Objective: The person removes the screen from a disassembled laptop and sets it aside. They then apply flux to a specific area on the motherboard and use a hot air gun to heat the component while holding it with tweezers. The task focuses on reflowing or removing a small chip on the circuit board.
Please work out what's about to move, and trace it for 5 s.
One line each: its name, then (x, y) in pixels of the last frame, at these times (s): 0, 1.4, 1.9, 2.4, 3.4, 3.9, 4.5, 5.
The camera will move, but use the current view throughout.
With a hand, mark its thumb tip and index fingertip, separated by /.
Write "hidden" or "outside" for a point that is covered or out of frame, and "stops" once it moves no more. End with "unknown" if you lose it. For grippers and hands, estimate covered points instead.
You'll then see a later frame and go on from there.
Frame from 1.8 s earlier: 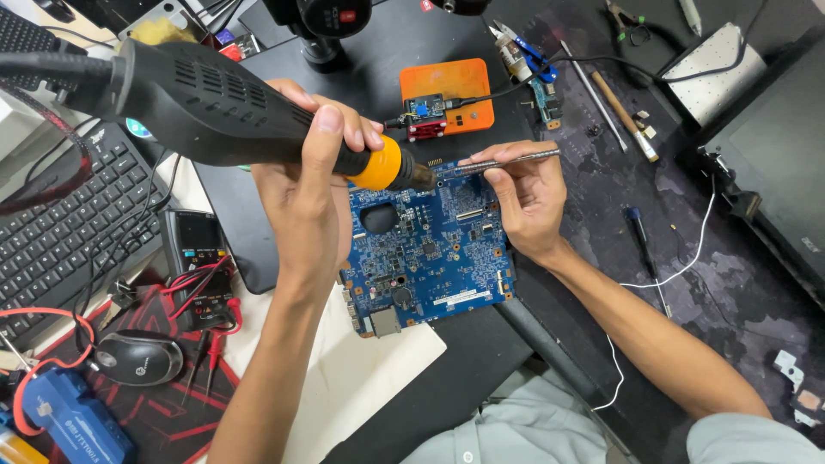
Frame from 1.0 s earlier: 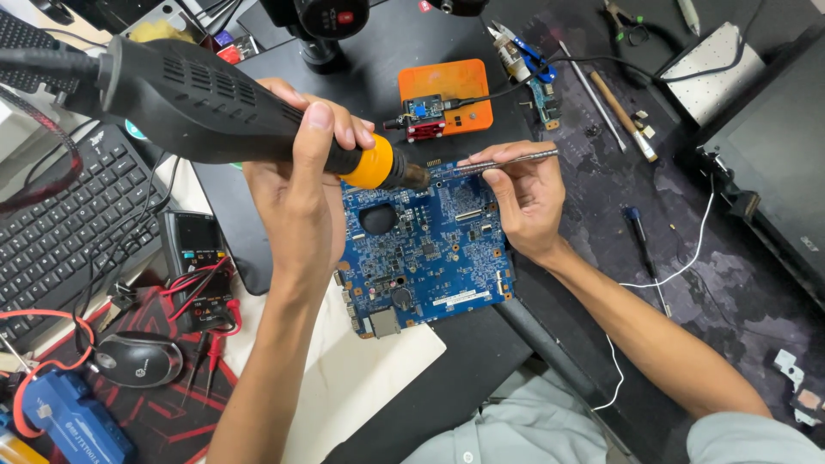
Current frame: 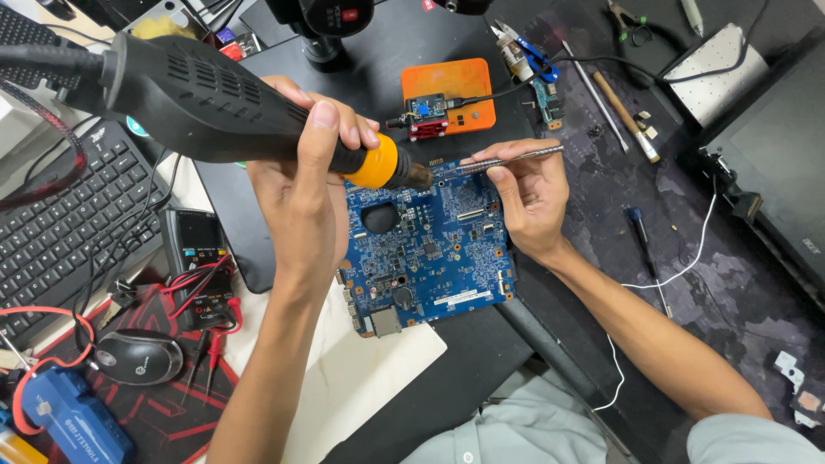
black and orange hot air gun: (247, 116) (248, 117) (253, 119) (250, 120) (262, 149) (253, 154) (252, 148) (250, 146)
left hand: (329, 113)/(313, 113) (329, 113)/(313, 112) (333, 115)/(318, 114) (329, 114)/(313, 113) (336, 135)/(309, 131) (327, 137)/(301, 135) stops

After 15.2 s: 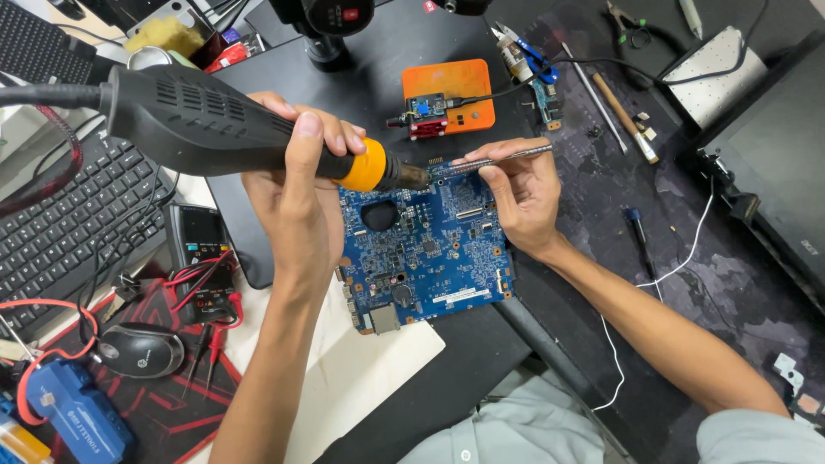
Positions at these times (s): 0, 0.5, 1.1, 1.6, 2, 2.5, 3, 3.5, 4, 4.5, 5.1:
metal tweezers: (494, 160) (493, 161) (495, 161) (496, 163) (511, 156) (503, 160) (504, 159) (499, 160) stops
right hand: (485, 170)/(496, 154) (483, 171)/(497, 156) (484, 173)/(497, 156) (484, 174)/(498, 157) (498, 165)/(513, 149) (493, 169)/(508, 154) (493, 169)/(507, 153) (487, 172)/(500, 155) stops

